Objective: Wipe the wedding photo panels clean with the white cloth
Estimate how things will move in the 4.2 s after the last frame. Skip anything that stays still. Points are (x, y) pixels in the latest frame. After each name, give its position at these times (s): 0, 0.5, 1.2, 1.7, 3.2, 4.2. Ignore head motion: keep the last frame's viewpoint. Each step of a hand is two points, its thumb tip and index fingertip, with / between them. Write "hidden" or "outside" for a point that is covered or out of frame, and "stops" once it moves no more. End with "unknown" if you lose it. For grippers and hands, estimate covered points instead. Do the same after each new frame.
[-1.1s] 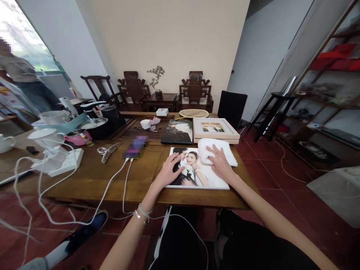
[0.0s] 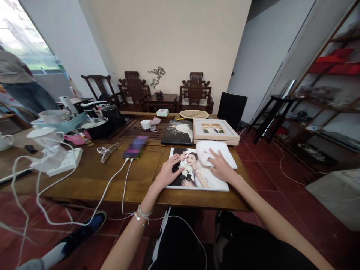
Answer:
white cloth: (215, 154) (221, 178) (222, 180) (215, 153) (215, 173) (215, 165)
right hand: (215, 167)/(207, 165) (226, 199)/(213, 197) (229, 203)/(217, 202) (214, 165)/(208, 164) (218, 195)/(211, 194) (215, 182)/(209, 181)

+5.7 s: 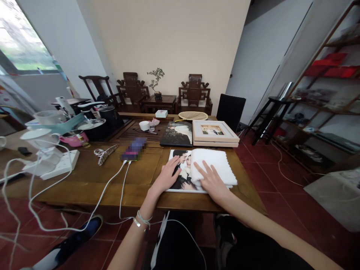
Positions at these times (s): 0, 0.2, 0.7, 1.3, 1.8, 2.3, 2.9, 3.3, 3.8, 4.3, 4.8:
white cloth: (213, 167) (215, 176) (213, 159) (213, 161) (219, 177) (210, 155) (214, 177) (206, 154) (204, 173) (202, 175) (209, 155)
right hand: (202, 182)/(200, 186) (210, 193)/(204, 194) (214, 174)/(204, 172) (212, 174)/(206, 173) (219, 192)/(211, 193) (208, 167)/(201, 166) (216, 194)/(208, 195) (201, 165)/(196, 163) (204, 190)/(195, 188) (199, 194)/(190, 191) (208, 164)/(201, 163)

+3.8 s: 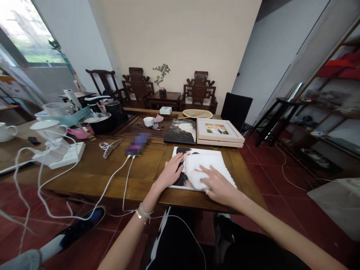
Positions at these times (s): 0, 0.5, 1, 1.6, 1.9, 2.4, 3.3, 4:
white cloth: (208, 172) (205, 173) (214, 154) (222, 187) (216, 153) (213, 183) (218, 184) (199, 176)
right hand: (207, 189)/(198, 186) (202, 192)/(193, 189) (212, 164)/(205, 162) (230, 207)/(221, 209) (214, 163)/(207, 162) (218, 205)/(210, 207) (231, 205)/(224, 209) (204, 196)/(196, 199)

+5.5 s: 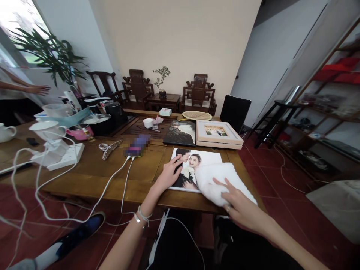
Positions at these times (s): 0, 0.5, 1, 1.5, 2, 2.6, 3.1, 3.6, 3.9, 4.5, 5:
white cloth: (224, 184) (214, 154) (220, 185) (213, 155) (208, 183) (206, 166) (203, 158) (204, 179) (204, 165) (199, 182) (201, 153)
left hand: (181, 167)/(186, 160) (183, 168)/(185, 160) (183, 168)/(184, 158) (182, 168)/(185, 158) (183, 168)/(185, 159) (181, 167)/(184, 158) (181, 167)/(184, 158) (181, 167)/(184, 158) (181, 167)/(184, 158) (178, 161)/(181, 153) (182, 167)/(187, 161)
right hand: (228, 205)/(222, 208) (215, 164)/(209, 166) (229, 207)/(225, 212) (211, 164)/(204, 164) (219, 202)/(214, 207) (204, 182)/(198, 182) (201, 170)/(198, 172) (204, 194)/(198, 196) (208, 178)/(204, 180) (203, 202)/(197, 205) (196, 160)/(192, 163)

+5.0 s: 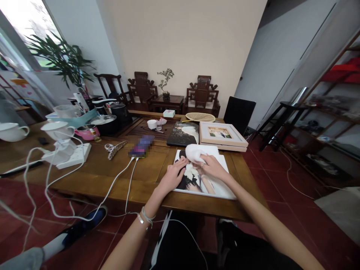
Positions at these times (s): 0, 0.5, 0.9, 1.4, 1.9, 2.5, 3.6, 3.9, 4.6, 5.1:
white cloth: (205, 155) (212, 156) (226, 181) (219, 156) (215, 188) (209, 170) (205, 183) (212, 157) (218, 156) (222, 187)
right hand: (200, 162)/(196, 165) (212, 163)/(205, 163) (230, 197)/(225, 200) (218, 163)/(212, 164) (219, 209)/(214, 213) (206, 176)/(198, 175) (207, 198)/(206, 203) (206, 160)/(203, 163) (217, 163)/(212, 164) (228, 204)/(228, 211)

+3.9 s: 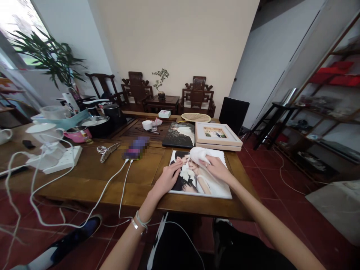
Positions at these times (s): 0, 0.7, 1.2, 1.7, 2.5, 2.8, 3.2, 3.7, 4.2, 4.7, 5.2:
white cloth: (208, 157) (213, 156) (217, 187) (214, 158) (214, 158) (216, 173) (210, 171) (206, 173) (208, 165) (205, 180) (212, 161)
right hand: (202, 160)/(199, 163) (212, 163)/(207, 164) (224, 203)/(223, 210) (214, 167)/(208, 168) (211, 168)/(206, 168) (214, 189)/(209, 190) (211, 184)/(206, 187) (206, 190)/(199, 190) (208, 177)/(203, 178) (206, 199)/(200, 200) (208, 171)/(202, 171)

